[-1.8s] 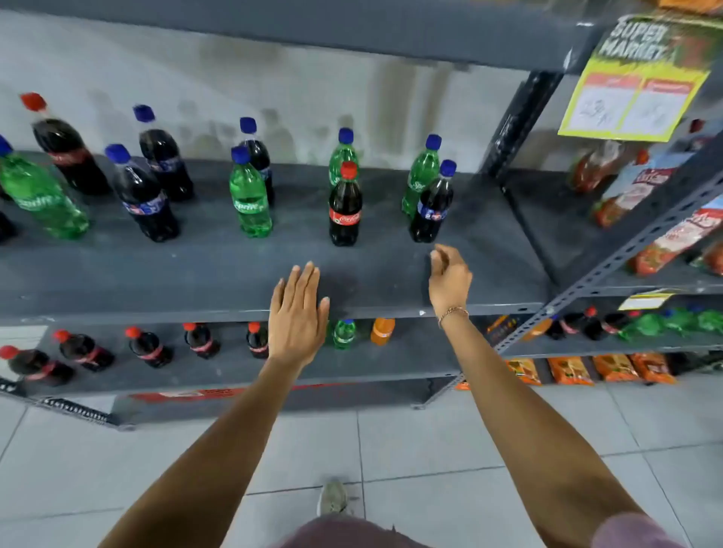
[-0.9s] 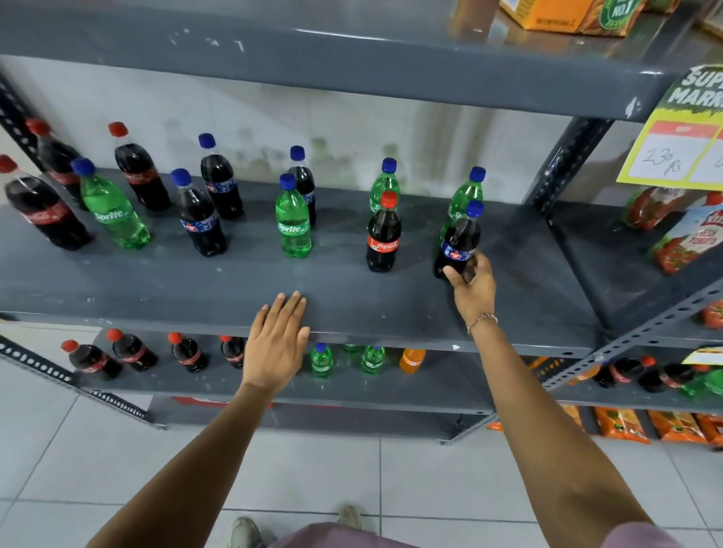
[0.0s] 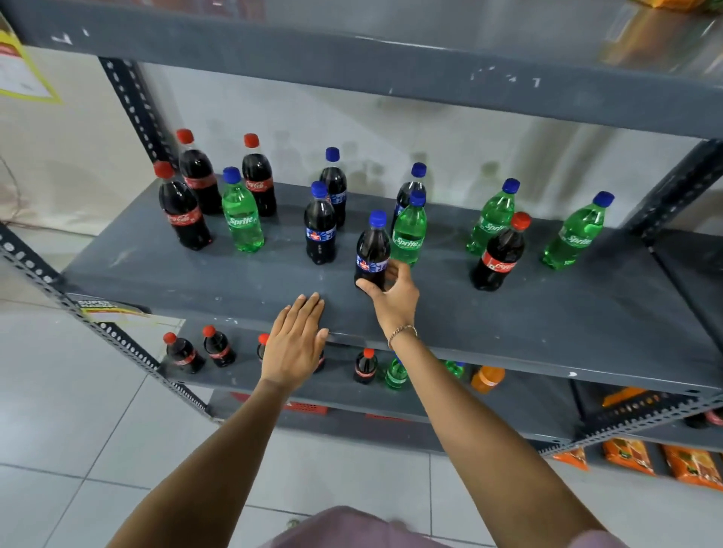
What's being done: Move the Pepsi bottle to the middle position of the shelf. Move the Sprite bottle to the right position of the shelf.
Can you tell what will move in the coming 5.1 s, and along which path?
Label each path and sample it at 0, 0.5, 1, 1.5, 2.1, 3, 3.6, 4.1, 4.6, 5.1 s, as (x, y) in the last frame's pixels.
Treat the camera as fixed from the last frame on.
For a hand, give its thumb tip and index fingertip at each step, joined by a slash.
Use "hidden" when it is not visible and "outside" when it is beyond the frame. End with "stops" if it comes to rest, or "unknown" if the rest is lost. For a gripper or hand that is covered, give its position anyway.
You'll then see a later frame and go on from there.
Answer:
Pepsi bottle with blue cap: (373, 254) (369, 251) (369, 251) (369, 251) (369, 251) (369, 251) (379, 250) (407, 236) stops
green Sprite bottle: (409, 232) (409, 232) (414, 245) (516, 301) (577, 267) stops
left hand: (324, 322)/(316, 308) (322, 323)/(316, 310) (324, 323)/(317, 306) (442, 350)/(426, 325) (448, 344)/(426, 324) (335, 326)/(324, 306) (333, 330)/(325, 308) (333, 327)/(325, 307) (350, 327)/(339, 309) (349, 329)/(338, 307)
right hand: (358, 284)/(380, 266) (402, 266)/(421, 256) (401, 266)/(421, 248) (510, 319)/(530, 297) (570, 292)/(587, 270) (400, 296)/(408, 290) (370, 279)/(386, 264) (400, 264)/(411, 250) (493, 288)/(510, 289) (485, 287)/(504, 267)

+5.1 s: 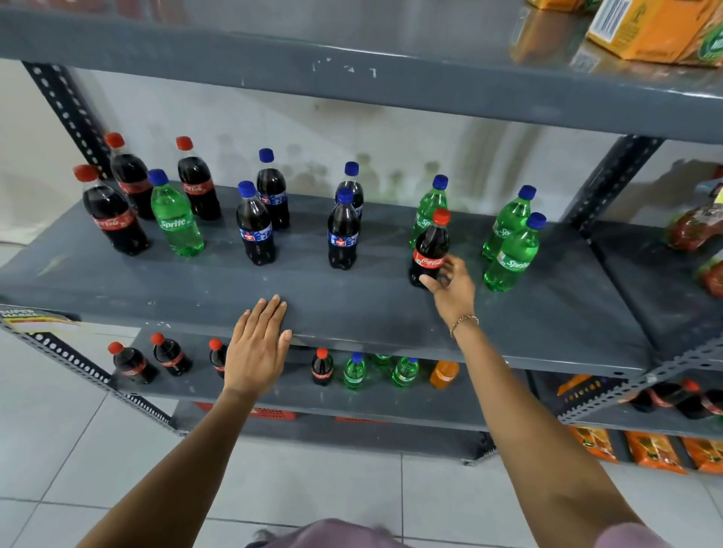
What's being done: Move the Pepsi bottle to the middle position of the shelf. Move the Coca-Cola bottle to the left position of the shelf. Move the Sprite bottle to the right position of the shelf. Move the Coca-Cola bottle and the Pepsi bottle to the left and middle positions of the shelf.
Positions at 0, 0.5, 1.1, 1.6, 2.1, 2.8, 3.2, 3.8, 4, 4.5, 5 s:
Coca-Cola bottle with red cap: (429, 252) (295, 275) (132, 240) (131, 240) (131, 240) (131, 240) (131, 240) (131, 240) (131, 240) (132, 240) (172, 226)
green Sprite bottle: (176, 218) (176, 218) (176, 218) (176, 218) (204, 249) (435, 266) (434, 248) stops
left hand: (284, 328)/(277, 307) (148, 317)/(145, 300) (110, 310)/(116, 291) (111, 309)/(117, 292) (157, 319)/(160, 298) (301, 328)/(292, 312) (304, 328)/(293, 313) (236, 331)/(228, 310) (165, 321)/(158, 302) (117, 309)/(124, 291) (116, 310)/(126, 294)
right hand: (421, 281)/(439, 261) (285, 305)/(311, 285) (123, 273)/(153, 252) (166, 244)/(200, 224) (201, 272)/(220, 252) (429, 286)/(444, 267) (427, 270)/(443, 251) (366, 291)/(374, 290) (269, 292)/(274, 292) (122, 277)/(156, 247) (164, 260)/(187, 241)

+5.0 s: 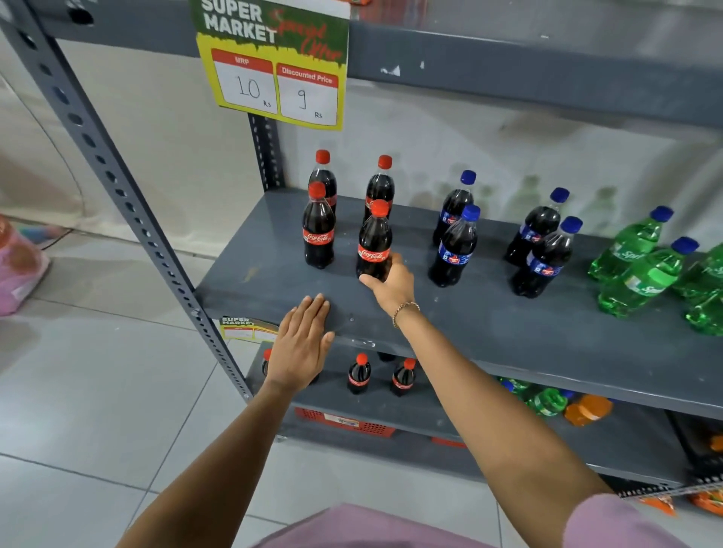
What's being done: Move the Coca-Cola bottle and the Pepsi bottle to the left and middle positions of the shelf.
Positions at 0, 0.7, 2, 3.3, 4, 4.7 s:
left hand: (329, 327)/(322, 308) (332, 262)/(298, 238) (382, 278)/(358, 258) (460, 289)/(438, 267) (460, 288)/(432, 275) (546, 301)/(518, 285)
right hand: (360, 278)/(378, 259) (359, 271)/(381, 245) (437, 282)/(464, 268) (521, 296)/(553, 281) (529, 304)/(545, 285) (617, 312)/(637, 295)

